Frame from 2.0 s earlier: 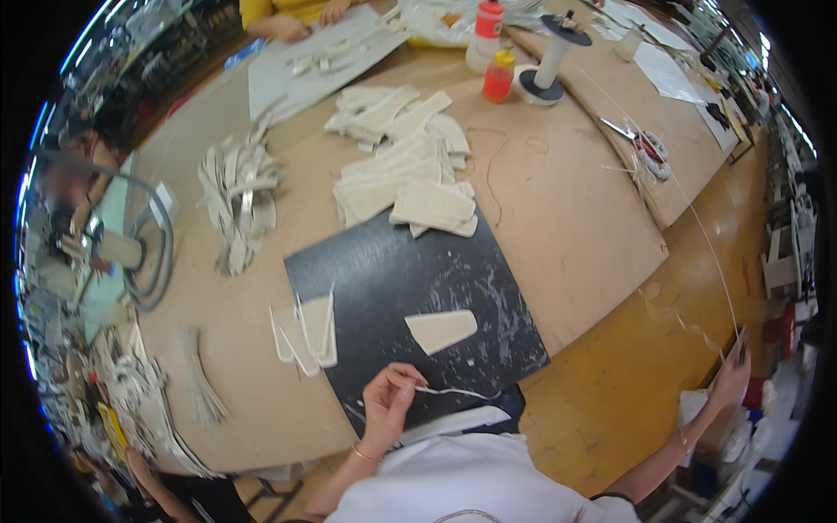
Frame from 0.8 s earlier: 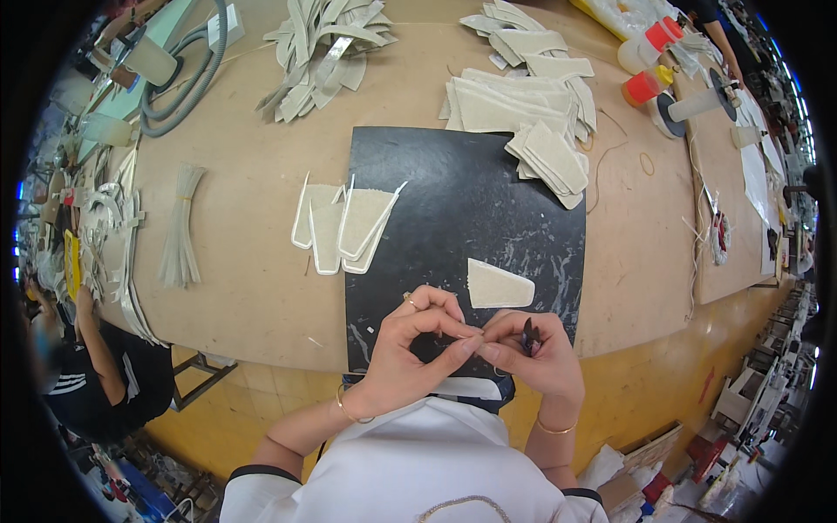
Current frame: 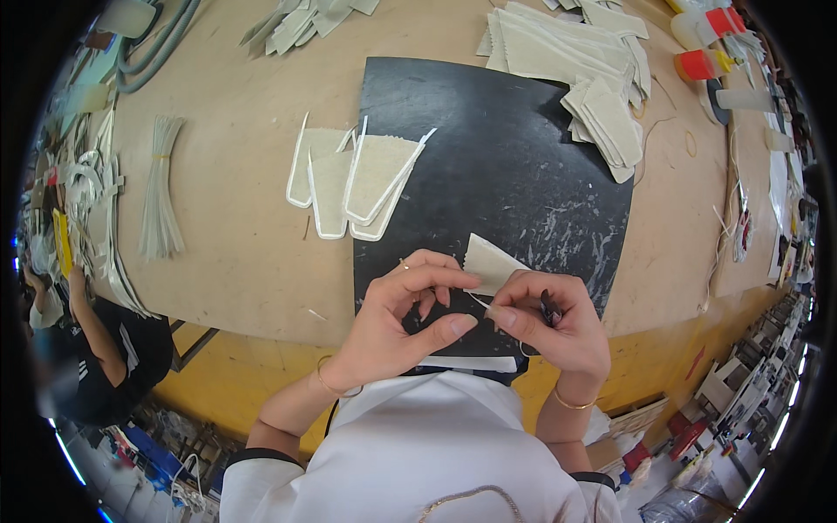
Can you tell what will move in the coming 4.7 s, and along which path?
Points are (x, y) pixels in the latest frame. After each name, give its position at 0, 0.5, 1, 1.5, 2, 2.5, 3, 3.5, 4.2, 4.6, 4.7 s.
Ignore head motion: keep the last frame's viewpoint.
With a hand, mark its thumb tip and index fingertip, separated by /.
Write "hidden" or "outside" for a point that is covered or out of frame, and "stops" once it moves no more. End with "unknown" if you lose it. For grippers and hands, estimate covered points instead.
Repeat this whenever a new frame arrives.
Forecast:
thin white tape strip: (481, 303) (479, 273) (477, 240) (476, 240) (477, 240) (497, 253) (504, 258) (509, 262) (510, 262) (517, 266) (518, 267)
dark blue thread snips: (548, 309) (538, 292) (515, 263) (512, 260) (513, 258) (543, 280) (555, 283) (551, 282) (546, 280) (558, 285) (561, 286)
left hand: (471, 327)/(478, 283) (458, 275)/(454, 266) (454, 236)/(450, 229) (455, 237)/(451, 233) (439, 287)/(471, 253) (438, 283)/(473, 239) (434, 285)/(473, 240) (452, 288)/(484, 250) (462, 298)/(496, 257) (469, 298)/(502, 260) (466, 300)/(503, 260)
right hand: (494, 316)/(493, 314) (487, 285)/(491, 286) (493, 256)/(500, 264) (491, 255)/(501, 263) (487, 245)/(502, 263) (519, 272)/(525, 285) (536, 277)/(542, 294) (533, 276)/(538, 291) (532, 278)/(535, 283) (538, 280)/(543, 293) (541, 281)/(547, 297)

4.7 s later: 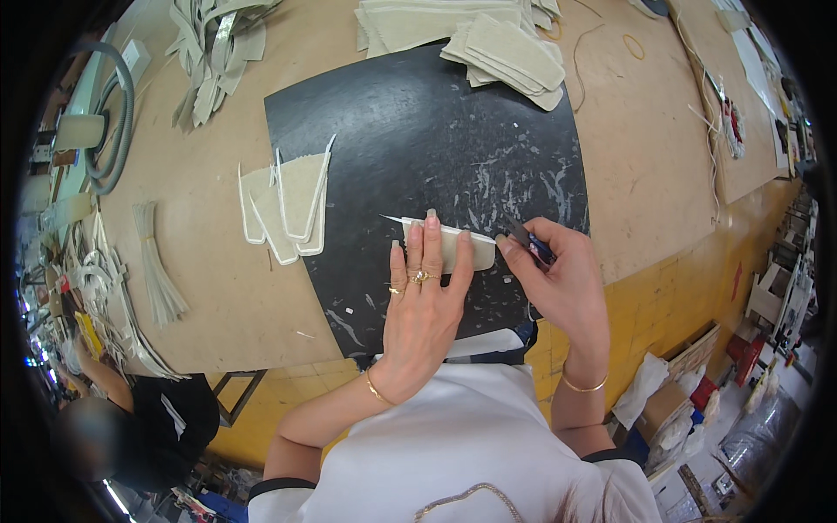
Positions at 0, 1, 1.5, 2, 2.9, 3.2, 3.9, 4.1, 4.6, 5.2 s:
beige tapered fabric piece: (449, 248) (422, 241) (425, 237) (430, 236) (436, 235) (438, 233) (434, 248) (434, 254) stops
thin white tape strip: (480, 237) (525, 235) (479, 210) (465, 216) (468, 224) (469, 224) (499, 238) (492, 243) (446, 211) (441, 218)
dark blue thread snips: (531, 242) (649, 270) (522, 210) (506, 221) (472, 274) (464, 283) (655, 262) (584, 232) (479, 217) (452, 268)
left hand: (442, 285)/(462, 234) (413, 285)/(447, 226) (419, 270)/(445, 220) (420, 271)/(452, 220) (413, 261)/(450, 219) (420, 264)/(450, 218) (429, 252)/(407, 217) (422, 249)/(418, 210) (426, 252)/(421, 213) (394, 254)/(422, 209)
right hand: (506, 244)/(521, 258) (625, 265)/(624, 257) (497, 217)/(516, 197) (482, 225)/(496, 219) (488, 272)/(472, 233) (486, 279)/(470, 238) (632, 261)/(651, 235) (547, 224)/(563, 197) (460, 221)/(468, 207) (473, 266)/(445, 229)

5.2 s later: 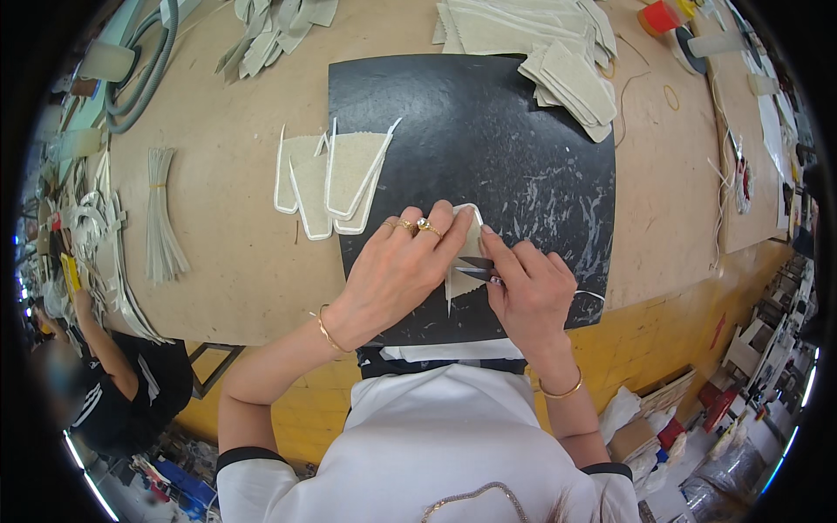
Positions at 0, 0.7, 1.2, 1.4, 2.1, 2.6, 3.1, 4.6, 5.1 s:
thin white tape strip: (480, 221) (478, 220) (537, 241) (499, 231) (465, 221) (471, 224) (513, 241) (559, 236) (555, 220)
dark blue thread snips: (481, 271) (469, 269) (687, 275) (531, 241) (509, 221) (505, 229) (561, 253) (692, 207) (523, 245)
left hand: (426, 248)/(466, 209) (428, 242)/(458, 204) (447, 272)/(443, 225) (452, 282)/(458, 231) (459, 286)/(461, 240) (450, 285)/(454, 236) (440, 282)/(446, 224) (446, 282)/(477, 229) (436, 282)/(471, 235)
right hand: (499, 273)/(483, 232) (495, 281)/(482, 234) (656, 268)/(667, 246) (516, 252)/(526, 231) (473, 222)/(501, 227) (477, 229)/(507, 243) (531, 246)/(543, 261) (670, 207)/(684, 198) (514, 254)/(511, 214)

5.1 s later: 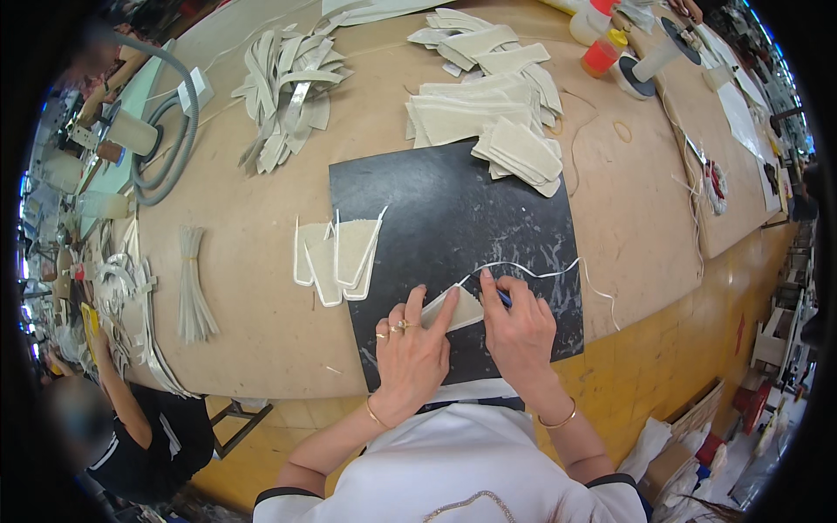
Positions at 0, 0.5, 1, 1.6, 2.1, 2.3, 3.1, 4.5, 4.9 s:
beige tapered fabric piece: (452, 311) (454, 323) (414, 346) (369, 245) stops
beige tapered fabric piece: (527, 148) (527, 148) (527, 148) (527, 148) (525, 158) (522, 155) (468, 254) (482, 303) (472, 302)
thin white tape strip: (526, 269) (508, 253) (509, 276) (517, 265) (616, 307) (616, 307) (523, 317) (494, 363) (482, 360)
dark blue thread snips: (501, 295) (515, 269) (538, 273) (549, 276) (524, 245) (512, 240) (572, 349) (543, 360) (530, 351)
left hand: (433, 336)/(456, 293) (445, 347)/(453, 308) (430, 358)/(397, 306) (463, 191)/(451, 161) (511, 150)/(506, 140) (503, 131)/(494, 131) (524, 325)/(537, 316) (480, 362)/(478, 315) (467, 368)/(474, 345)
right hand: (495, 305)/(486, 271) (508, 285)/(515, 256) (522, 274)/(532, 262) (535, 281)/(542, 268) (523, 255)/(529, 244) (515, 247)/(523, 239) (543, 328)/(558, 327) (511, 372)/(506, 363) (493, 362)/(492, 362)

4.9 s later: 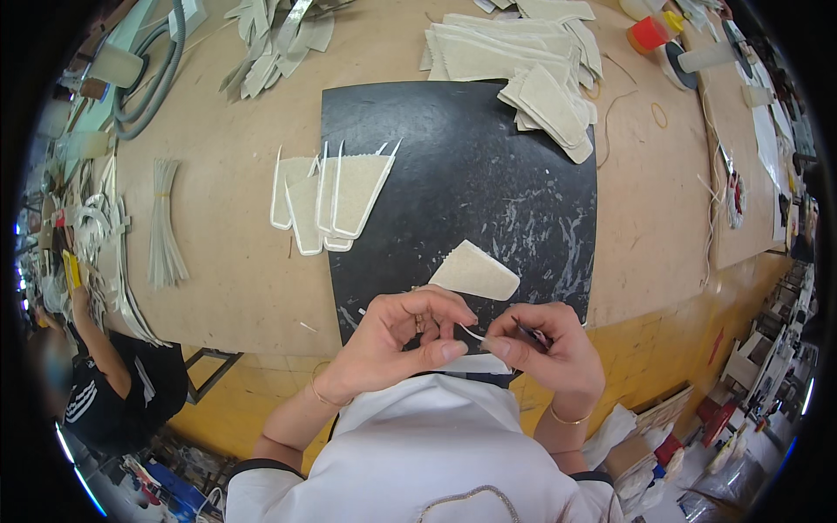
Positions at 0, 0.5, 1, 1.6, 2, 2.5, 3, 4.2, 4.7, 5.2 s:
thin white tape strip: (475, 335) (469, 246) (467, 248) (466, 249) (486, 261) (510, 287) (511, 287) (492, 258) (502, 237) (490, 250)
dark blue thread snips: (532, 337) (513, 273) (507, 269) (501, 263) (531, 284) (560, 310) (555, 306) (506, 313) (526, 270) (527, 267)
left hand: (459, 348)/(471, 322) (450, 245)/(446, 238) (449, 244)/(445, 237) (442, 268)/(458, 242) (433, 292)/(462, 248) (430, 294)/(466, 251) (445, 303)/(501, 282) (441, 284)/(477, 244) stops
right hand: (489, 344)/(487, 343) (485, 262)/(503, 282) (487, 258)/(508, 284) (485, 257)/(502, 279) (511, 275)/(525, 294) (540, 301)/(548, 320) (539, 302)/(548, 319) (517, 303)/(507, 266) (497, 258)/(516, 253) (507, 262)/(518, 281)

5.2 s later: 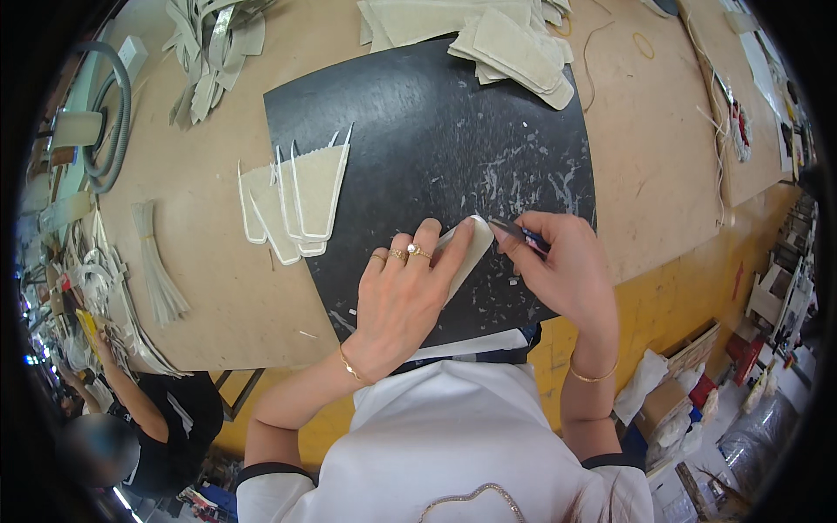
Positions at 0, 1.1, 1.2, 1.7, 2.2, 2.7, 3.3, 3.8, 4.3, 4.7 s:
dark blue thread snips: (523, 234) (520, 237) (518, 236) (518, 229) (521, 249) (522, 251) (517, 252) (514, 252) (503, 234) (534, 240)
left hand: (427, 267)/(465, 221) (437, 269)/(464, 223) (437, 269)/(463, 224) (436, 266)/(470, 221) (435, 267)/(468, 222) (438, 270)/(466, 222) (438, 269)/(466, 223) (440, 261)/(476, 219) (426, 259)/(472, 213) (451, 259)/(464, 220)
right hand: (499, 233)/(516, 250) (492, 228)/(511, 224) (489, 227)/(509, 225) (503, 228)/(516, 235) (502, 246)/(515, 260) (502, 247)/(514, 258) (501, 250)/(508, 252) (500, 250)/(506, 251) (498, 243)/(503, 244) (501, 226)/(511, 236)

